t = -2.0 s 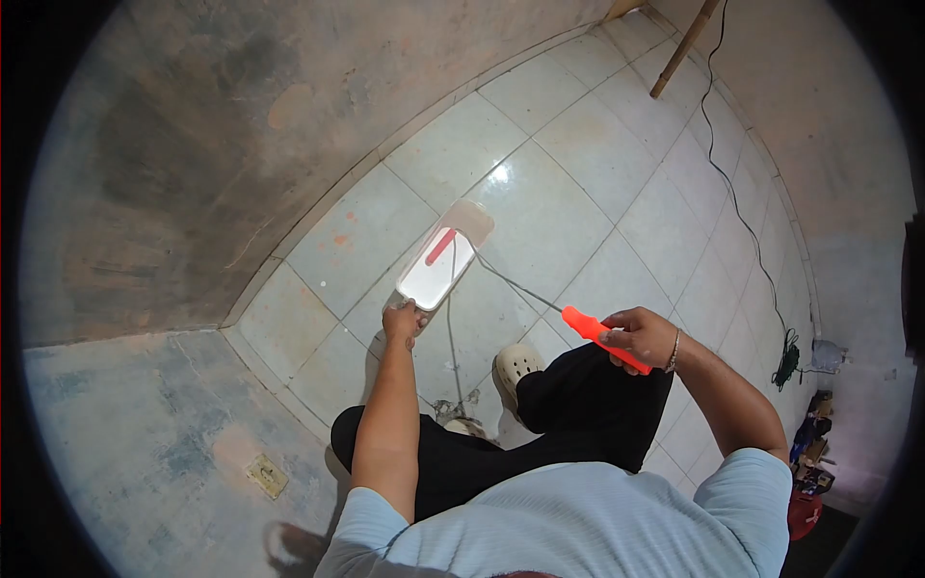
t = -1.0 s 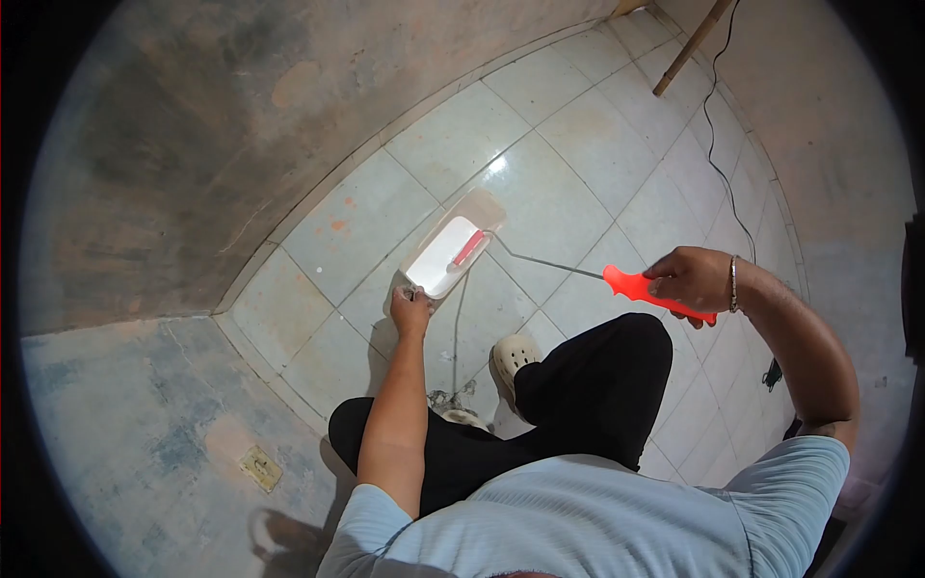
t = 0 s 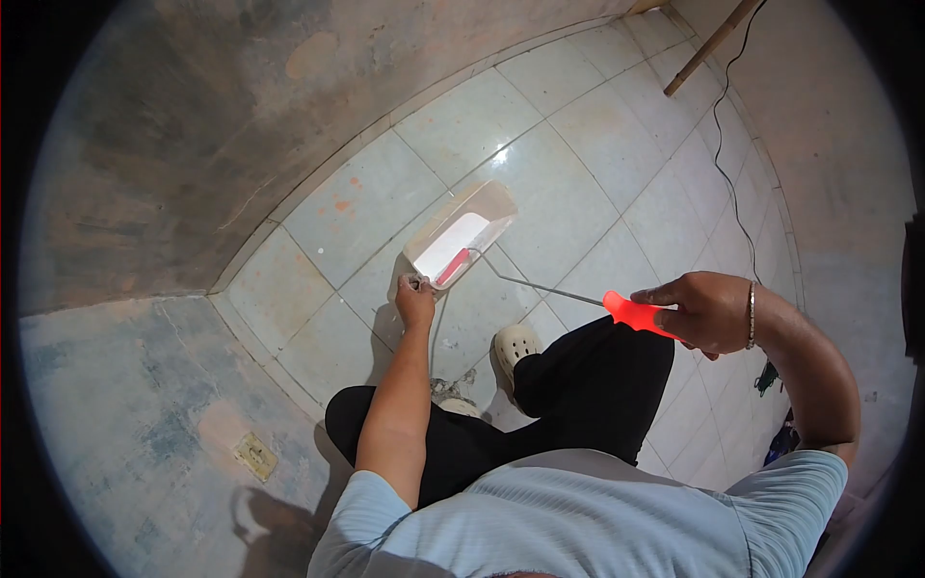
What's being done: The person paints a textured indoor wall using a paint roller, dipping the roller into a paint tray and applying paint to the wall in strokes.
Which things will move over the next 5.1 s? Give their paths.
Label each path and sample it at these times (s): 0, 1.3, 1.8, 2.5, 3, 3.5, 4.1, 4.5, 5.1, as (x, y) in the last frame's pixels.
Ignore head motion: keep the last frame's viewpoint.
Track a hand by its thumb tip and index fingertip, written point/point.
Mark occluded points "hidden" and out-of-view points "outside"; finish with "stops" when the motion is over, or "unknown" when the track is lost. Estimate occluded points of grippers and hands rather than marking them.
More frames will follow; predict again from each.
paint roller with orange handle: (567, 295) (607, 248) (408, 8) hidden hidden hidden (337, 74) hidden hidden
white plastic paint tray: (457, 241) (447, 237) (451, 265) stops
left hand: (426, 280)/(419, 280) (412, 276)/(409, 276) (372, 286)/(368, 280) (293, 302)/(288, 284) (208, 293)/(205, 267) (274, 311)/(265, 291) (300, 331)/(287, 312) (308, 341)/(290, 318) (311, 354)/(287, 332)
right hand: (672, 316)/(646, 300) (743, 351)/(724, 313) (575, 291)/(571, 255) (245, 159)/(269, 116) (142, 110)/(194, 46) (268, 114)/(309, 76) (418, 236)/(433, 214) (365, 25)/(405, 2) (416, 66)/(440, 48)

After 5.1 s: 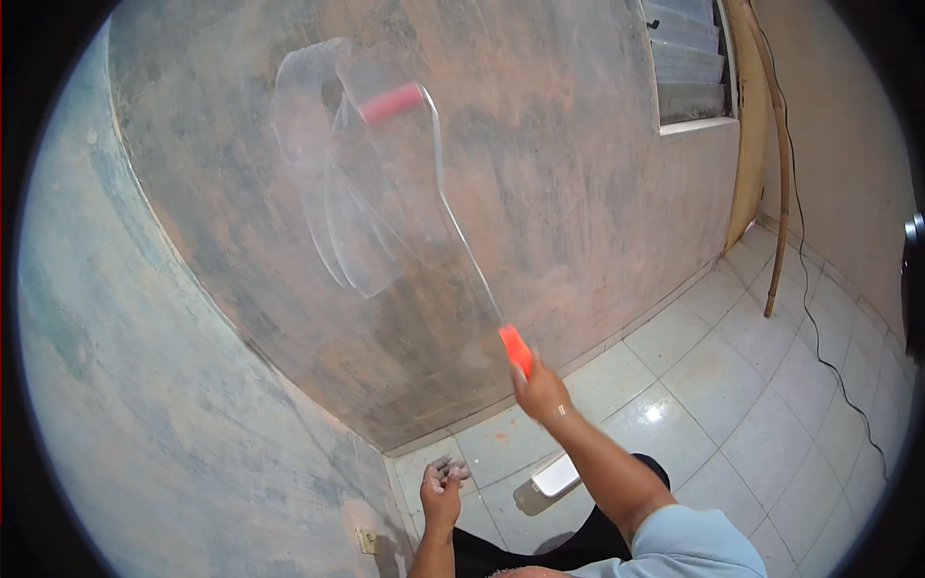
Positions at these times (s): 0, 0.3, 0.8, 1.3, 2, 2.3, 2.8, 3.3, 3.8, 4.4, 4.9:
paint roller with orange handle: (461, 234) (475, 285) (475, 318) (410, 244) (418, 315) (281, 170) (412, 356) (405, 378) (423, 399) (344, 340) (245, 272)
left hand: (456, 470)/(449, 460) (448, 474)/(441, 465) (444, 482)/(437, 473) (438, 482)/(431, 471) (431, 484)/(425, 473) (418, 477)/(412, 466) (421, 491)/(415, 481) (423, 488)/(418, 481) (411, 492)/(405, 484) (399, 493)/(393, 485) (382, 499)/(376, 490)
right hand: (516, 372)/(533, 360) (525, 413)/(540, 396) (524, 424)/(539, 408) (472, 375)/(491, 359) (472, 417)/(488, 401) (363, 306)/(384, 291) (470, 457)/(484, 448) (453, 464)/(464, 455) (463, 476)/(474, 466) (408, 438)/(422, 425) (315, 394)/(332, 383)

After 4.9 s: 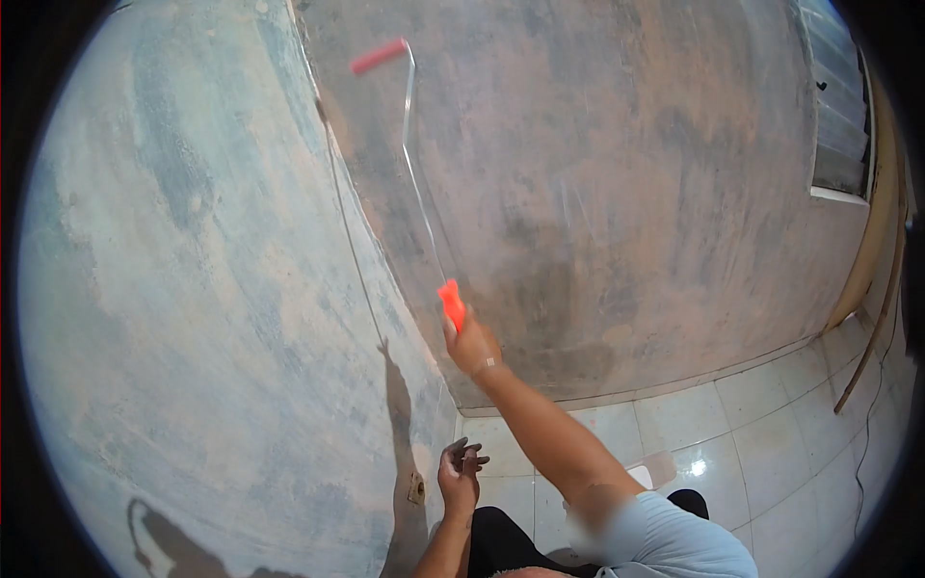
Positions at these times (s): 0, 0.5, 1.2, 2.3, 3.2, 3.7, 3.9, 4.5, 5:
paint roller with orange handle: (415, 185) (387, 224) (390, 250) (422, 85) (597, 144) (578, 105) (570, 56) (637, 60) (626, 49)
left hand: (471, 454)/(467, 444) (464, 465)/(458, 456) (452, 474)/(445, 464) (479, 459)/(473, 448) (509, 443)/(501, 429) (525, 440)/(521, 420) (520, 437)/(513, 419) (531, 435)/(523, 419) (524, 439)/(516, 421)
right hand: (450, 329)/(468, 323) (431, 356)/(446, 355) (428, 378)/(443, 376) (518, 199)/(539, 202) (626, 293)/(634, 287) (588, 238)/(593, 246) (587, 212)/(589, 224) (653, 201)/(651, 229) (649, 184)/(648, 208)

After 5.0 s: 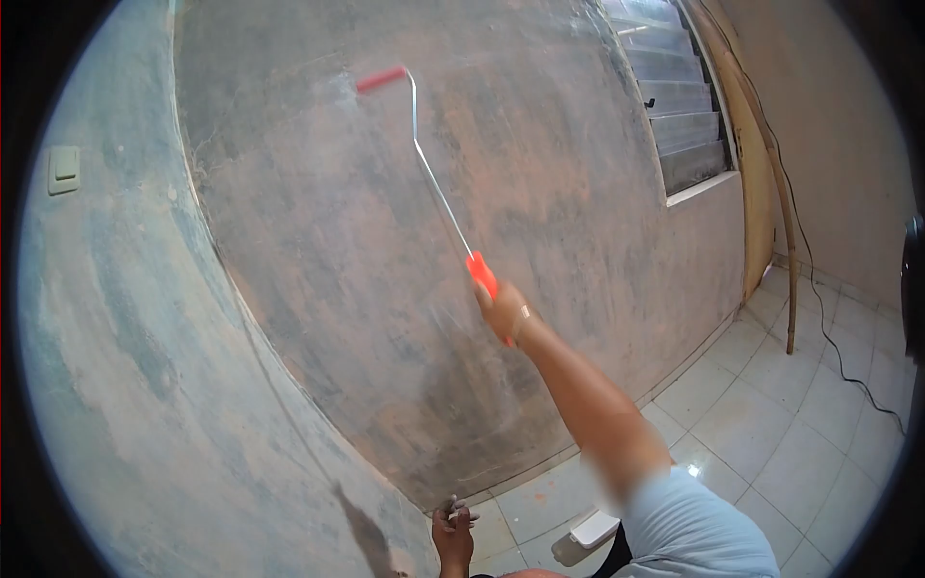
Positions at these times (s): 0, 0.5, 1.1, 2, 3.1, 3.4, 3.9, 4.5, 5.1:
paint roller with orange handle: (438, 189) (416, 170) (448, 283) (448, 362) (381, 350) (422, 413) (352, 369) (331, 385) (398, 458)
left hand: (465, 511)/(454, 500) (468, 510)/(457, 499) (474, 519)/(464, 510) (482, 528)/(473, 520) (463, 535)/(454, 529) (454, 532)/(446, 526) (447, 542)/(439, 537) (437, 559)/(429, 553) (447, 553)/(439, 550)
right hand: (480, 293)/(490, 308) (464, 278)/(476, 290) (509, 400)/(520, 395) (498, 465)/(510, 458) (444, 453)/(456, 445) (471, 493)/(482, 485) (406, 463)/(418, 458) (397, 476)/(409, 475) (443, 522)/(456, 522)

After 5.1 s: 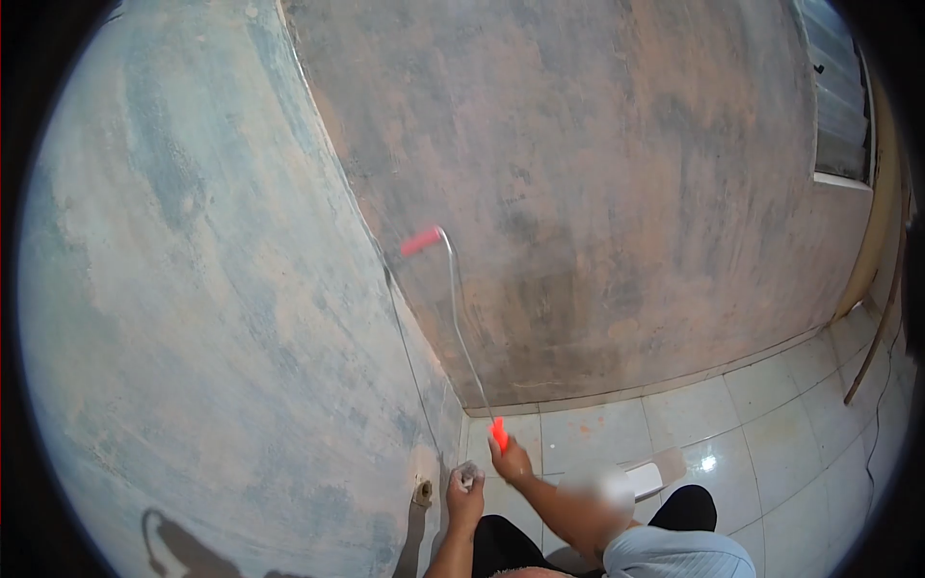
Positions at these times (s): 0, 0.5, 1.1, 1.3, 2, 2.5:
paint roller with orange handle: (462, 344) (406, 295) (398, 286) (436, 361) (456, 369) (467, 376)
left hand: (479, 472)/(471, 465) (446, 398)/(455, 406) (434, 386)/(444, 398) (458, 430)/(466, 437) (474, 435)/(480, 444) (475, 443)/(478, 451)
right hand: (487, 433)/(500, 436) (482, 457)/(496, 433) (564, 502)/(575, 481) (567, 512)/(579, 490) (570, 520)/(580, 499) (562, 512)/(571, 491)

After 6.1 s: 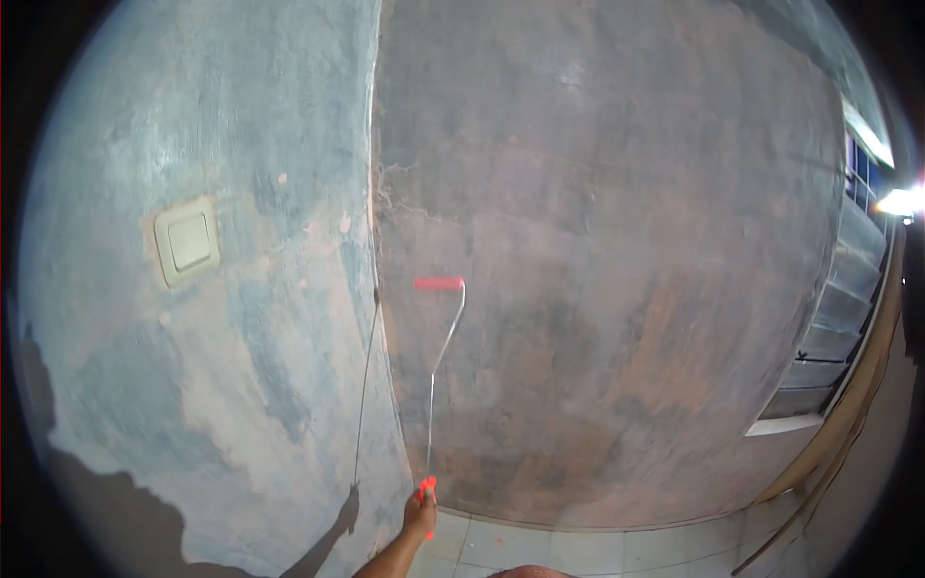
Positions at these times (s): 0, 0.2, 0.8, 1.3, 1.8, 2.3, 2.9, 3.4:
paint roller with orange handle: hidden (405, 282) (393, 304) (408, 257) (477, 477) outside outside outside

